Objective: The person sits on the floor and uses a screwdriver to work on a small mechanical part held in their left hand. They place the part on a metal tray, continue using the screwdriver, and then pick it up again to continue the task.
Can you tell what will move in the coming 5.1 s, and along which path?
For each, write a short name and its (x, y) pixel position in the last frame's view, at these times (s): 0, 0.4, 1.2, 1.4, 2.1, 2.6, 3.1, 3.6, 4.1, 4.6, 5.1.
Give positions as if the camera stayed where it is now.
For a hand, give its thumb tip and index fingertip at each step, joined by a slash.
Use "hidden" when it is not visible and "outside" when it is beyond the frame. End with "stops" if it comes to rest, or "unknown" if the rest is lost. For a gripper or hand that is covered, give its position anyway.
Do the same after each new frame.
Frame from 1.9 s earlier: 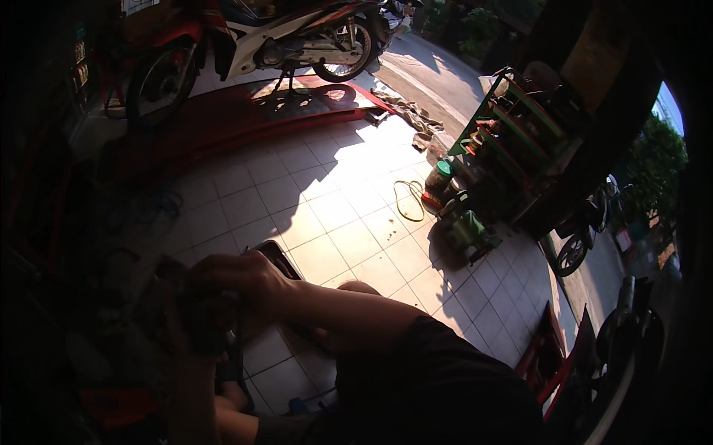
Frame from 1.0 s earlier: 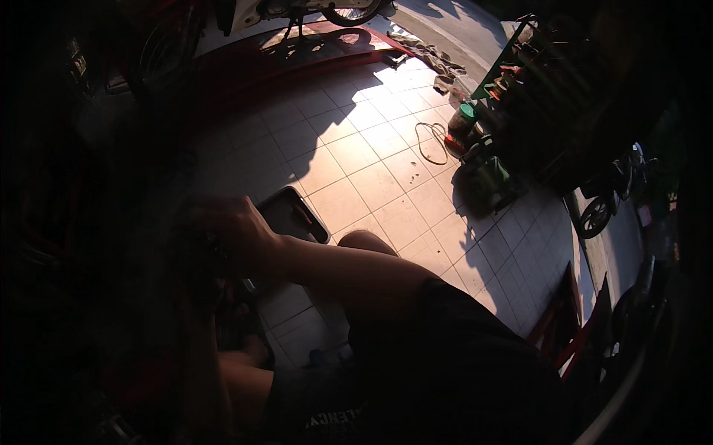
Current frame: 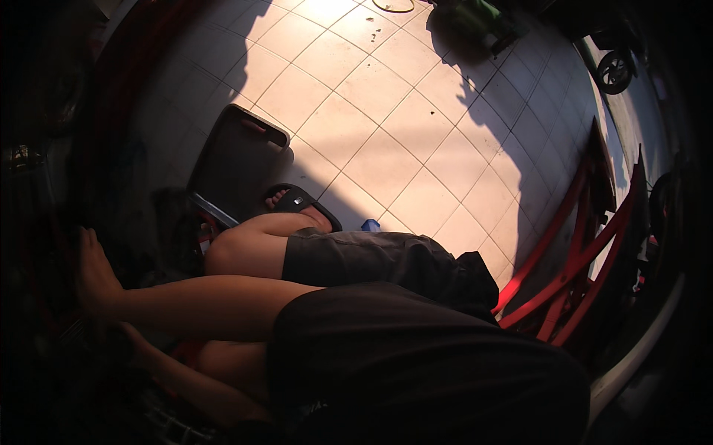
small cylindrical metal motor part: (134, 323) (136, 335) (139, 295) (140, 289) (139, 290) (138, 292) (143, 286) (152, 279) (156, 278) (157, 279) (153, 286)
long thin dark screwdriver: hidden hidden (71, 280) (73, 294) (71, 296) (75, 286) (71, 272) (72, 258) (76, 245) (73, 245) (78, 256)
left hand: (99, 338)/(91, 330) (108, 338)/(99, 312) (117, 292)/(118, 278) (117, 288)/(117, 266) (115, 289)/(117, 266) (114, 291)/(116, 270) (116, 286)/(122, 262) (125, 278)/(129, 253) (127, 276)/(134, 248) (128, 276)/(135, 250) (125, 281)/(131, 260)
right hand: (82, 259)/(86, 229) (95, 245)/(95, 228) (72, 282)/(70, 278) (89, 307)/(73, 290) (79, 304)/(77, 295) (83, 292)/(82, 290) (75, 284)/(58, 260) (82, 276)/(64, 253) (94, 267)/(93, 267) (94, 271)/(92, 263) (100, 279)/(96, 275)

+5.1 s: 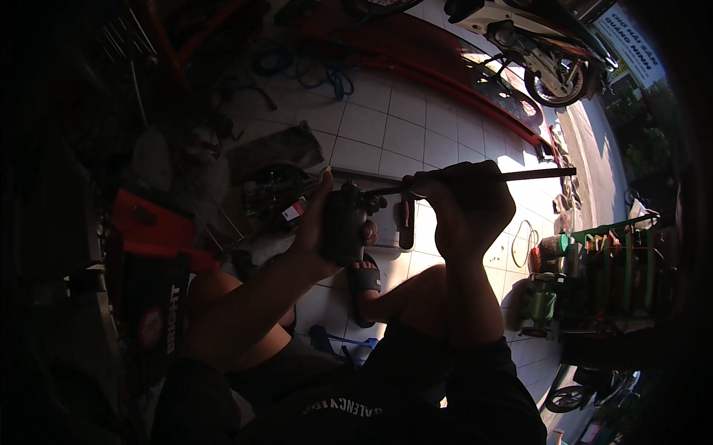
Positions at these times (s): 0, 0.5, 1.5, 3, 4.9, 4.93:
small cylindrical metal motor part: (346, 224) (342, 219) (346, 221) (305, 155) (442, 109) (440, 110)
long thin dark screwdriver: (470, 180) (461, 172) (465, 177) (359, 186) (461, 158) (460, 158)
left hand: (325, 171)/(373, 190) (319, 167)/(367, 182) (328, 171)/(371, 188) (256, 125)/(296, 123) (349, 286)/(338, 253) (346, 285)/(334, 252)
right hand: (411, 185)/(419, 181) (414, 176)/(425, 143) (419, 179)/(418, 174) (318, 194)/(324, 185) (431, 151)/(422, 131) (430, 152)/(421, 132)

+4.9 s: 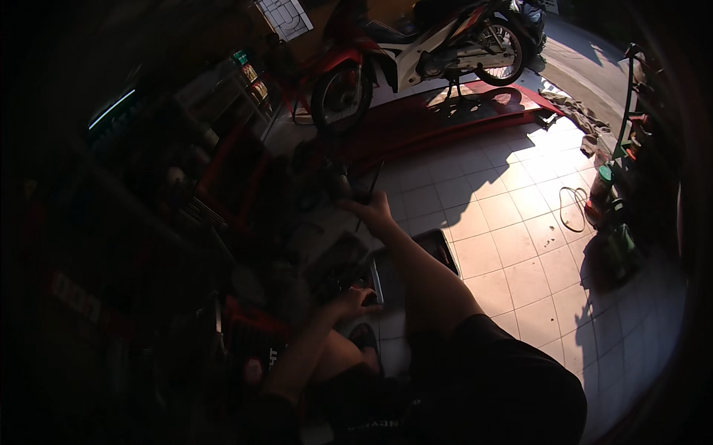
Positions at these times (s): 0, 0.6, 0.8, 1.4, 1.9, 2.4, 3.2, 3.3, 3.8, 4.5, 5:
small cylindrical metal motor part: (338, 184) (328, 193) (331, 193) (347, 195) (365, 221) (405, 271) stops
long thin dark screwdriver: (370, 196) (361, 203) (363, 203) (373, 207) (390, 212) (399, 233) (409, 260) (408, 261) (411, 260) (412, 261) (407, 255)
left hand: (378, 313)/(369, 298) (383, 321)/(374, 305) (391, 321)/(383, 303) (406, 313)/(402, 301) (412, 297)/(411, 288) (423, 299)/(421, 287) (412, 312)/(412, 299) (412, 312)/(412, 299) (414, 312)/(415, 298) (420, 313)/(422, 301) (415, 305)/(417, 294)
right hand: (340, 206)/(345, 198) (334, 213)/(339, 210) (336, 209)/(340, 207) (353, 201)/(356, 209) (376, 224)/(384, 228) (415, 272)/(414, 264) (414, 270)/(415, 262) (413, 269)/(414, 263) (415, 265)/(415, 263) (414, 274)/(413, 259) (405, 270)/(407, 251)

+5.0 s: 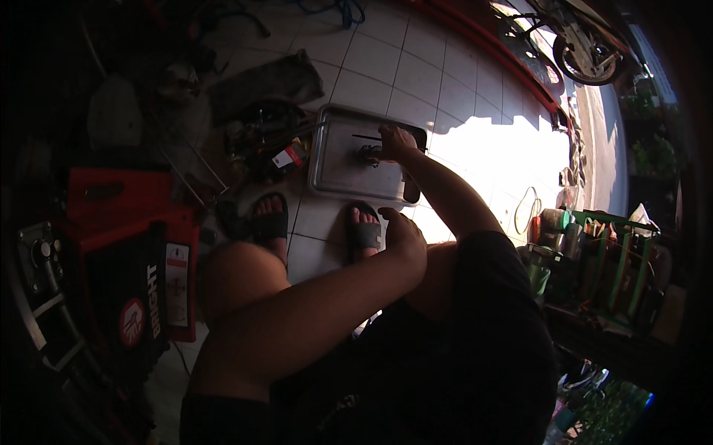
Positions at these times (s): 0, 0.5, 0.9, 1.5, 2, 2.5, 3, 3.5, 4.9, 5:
long thin dark screwdriver: (382, 139) (431, 115) (478, 149) (493, 131) (563, 124) (562, 156) (481, 110) (442, 144) (433, 150) (425, 147)
left hand: (390, 250)/(395, 231) (365, 228)/(358, 188) (375, 235)/(368, 178) (365, 230)/(363, 179) (370, 239)/(366, 191) (364, 227)/(363, 181) (367, 228)/(365, 181) (365, 230)/(361, 182) (368, 237)/(358, 195) (368, 234)/(356, 194)
right hand: (370, 158)/(383, 133) (430, 124)/(432, 118) (488, 140)/(467, 136) (524, 133)/(498, 119) (539, 143)/(540, 113) (526, 138)/(522, 118) (483, 136)/(467, 136) (447, 156)/(455, 152) (444, 151)/(445, 149) (440, 146)/(441, 143)

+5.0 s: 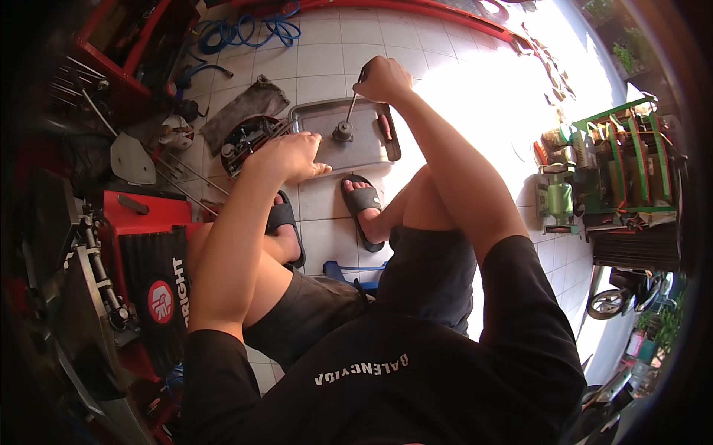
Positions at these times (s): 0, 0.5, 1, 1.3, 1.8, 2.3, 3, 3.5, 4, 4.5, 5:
long thin dark screwdriver: (355, 95) (349, 95) (343, 105) (349, 108) (351, 107) (349, 109) stops
left hand: (326, 169)/(310, 147) (322, 162)/(309, 144) (322, 153)/(310, 138) (318, 155)/(306, 140) (313, 157)/(300, 141) (316, 155)/(303, 140) stops
right hand: (365, 88)/(367, 87) (354, 95)/(360, 91) (349, 103)/(352, 99) (353, 105)/(357, 100) (356, 105)/(359, 100) (358, 105)/(361, 100) stops

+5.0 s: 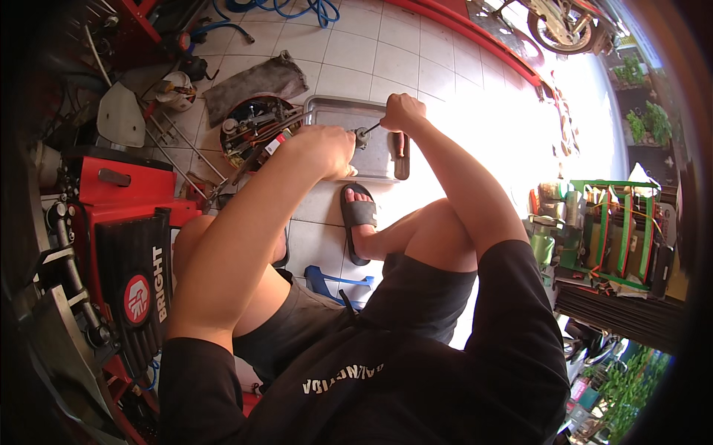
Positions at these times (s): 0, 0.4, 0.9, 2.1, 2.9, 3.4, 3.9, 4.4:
right hand: (393, 120)/(394, 115) (390, 121)/(392, 115) (389, 118)/(389, 114) (388, 119)/(388, 115) (381, 122)/(384, 115) stops

